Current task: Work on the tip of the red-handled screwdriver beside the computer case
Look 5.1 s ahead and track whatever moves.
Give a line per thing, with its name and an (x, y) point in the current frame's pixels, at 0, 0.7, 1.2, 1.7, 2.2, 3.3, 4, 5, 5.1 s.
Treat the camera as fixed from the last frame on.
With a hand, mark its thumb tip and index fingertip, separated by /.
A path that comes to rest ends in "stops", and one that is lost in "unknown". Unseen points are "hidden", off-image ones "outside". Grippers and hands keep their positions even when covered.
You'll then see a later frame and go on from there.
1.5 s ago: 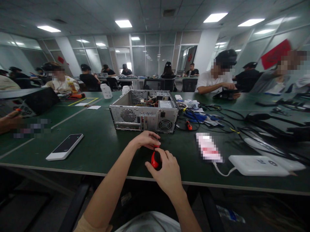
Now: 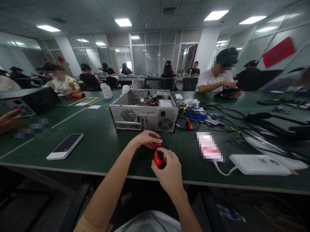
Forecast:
right hand: (156, 161)/(157, 151) (157, 155)/(157, 145) (152, 159)/(157, 148) (153, 160)/(158, 150) (152, 162)/(156, 151) (155, 163)/(147, 157) (153, 159)/(157, 150) (155, 157)/(159, 149) (154, 159)/(160, 150)

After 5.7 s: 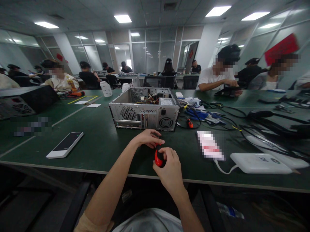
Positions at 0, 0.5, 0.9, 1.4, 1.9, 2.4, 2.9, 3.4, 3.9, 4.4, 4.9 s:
right hand: (160, 161)/(159, 155) (152, 160)/(156, 147) (155, 154)/(160, 147) (153, 157)/(159, 143) (156, 156)/(162, 146) (158, 160)/(156, 152) (158, 159)/(155, 147) (156, 155)/(161, 149) (158, 161)/(151, 151) (159, 151)/(163, 152) (162, 151)/(162, 158)

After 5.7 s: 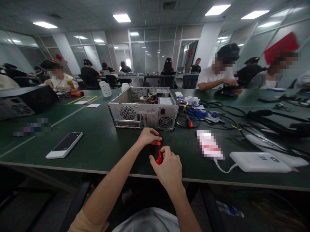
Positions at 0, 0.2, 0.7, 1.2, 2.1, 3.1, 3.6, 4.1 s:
left hand: (163, 139)/(159, 136) (164, 138)/(159, 136) (164, 136)/(157, 131) stops
right hand: (153, 155)/(160, 153) (157, 150)/(161, 150) (163, 150)/(162, 148) (158, 151)/(161, 149) (163, 149)/(161, 147) (164, 150)/(162, 148) (154, 154)/(159, 149) (158, 151)/(161, 152)

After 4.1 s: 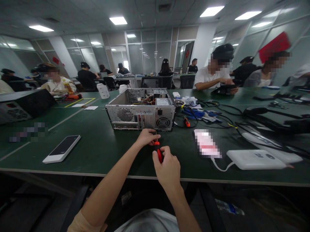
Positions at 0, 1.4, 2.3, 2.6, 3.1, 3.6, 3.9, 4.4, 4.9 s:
right hand: (156, 152)/(159, 153) (156, 150)/(150, 148) (154, 152)/(159, 157) (155, 152)/(159, 159) (154, 153)/(160, 159) (154, 154)/(160, 160) (153, 154)/(159, 158) (148, 158)/(154, 151) (153, 161)/(153, 152)

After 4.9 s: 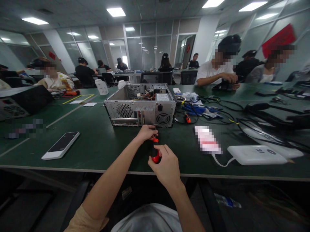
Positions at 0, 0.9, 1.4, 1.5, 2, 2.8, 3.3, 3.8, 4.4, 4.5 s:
red and black screwdriver: (155, 151) (157, 152) (158, 152) (158, 152) (162, 148) (157, 141) (162, 139) (163, 136) (165, 130) (165, 131)
left hand: (158, 131)/(155, 127) (158, 131)/(155, 127) (159, 132)/(158, 132) (159, 132)/(159, 132) (171, 137)/(170, 139) (167, 128)/(170, 136) (167, 128)/(170, 128) (163, 124)/(162, 111) (168, 114)/(172, 114) (168, 115)/(172, 114)
right hand: (153, 157)/(153, 148) (155, 157)/(155, 147) (155, 156)/(156, 150) (155, 156)/(156, 151) (155, 151)/(157, 147) (153, 144)/(154, 142) (153, 145)/(156, 138) (161, 142)/(165, 134) (158, 134)/(159, 129) (159, 134)/(159, 129)

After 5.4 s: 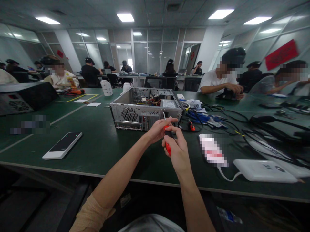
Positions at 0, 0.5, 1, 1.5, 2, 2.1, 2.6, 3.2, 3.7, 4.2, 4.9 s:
red and black screwdriver: (168, 137) (163, 135) (163, 132) (167, 137) (171, 135) (172, 137) (168, 137) (167, 137) (165, 137) (171, 136) (162, 134)
left hand: (171, 118)/(177, 121) (163, 123)/(175, 125) (163, 115)/(169, 123) (171, 119)/(167, 130) (169, 128)/(176, 127) (171, 127)/(175, 129) (170, 120)/(166, 131) (168, 123)/(169, 131) (169, 120)/(162, 133) (167, 125)/(173, 125) (161, 114)/(164, 125)

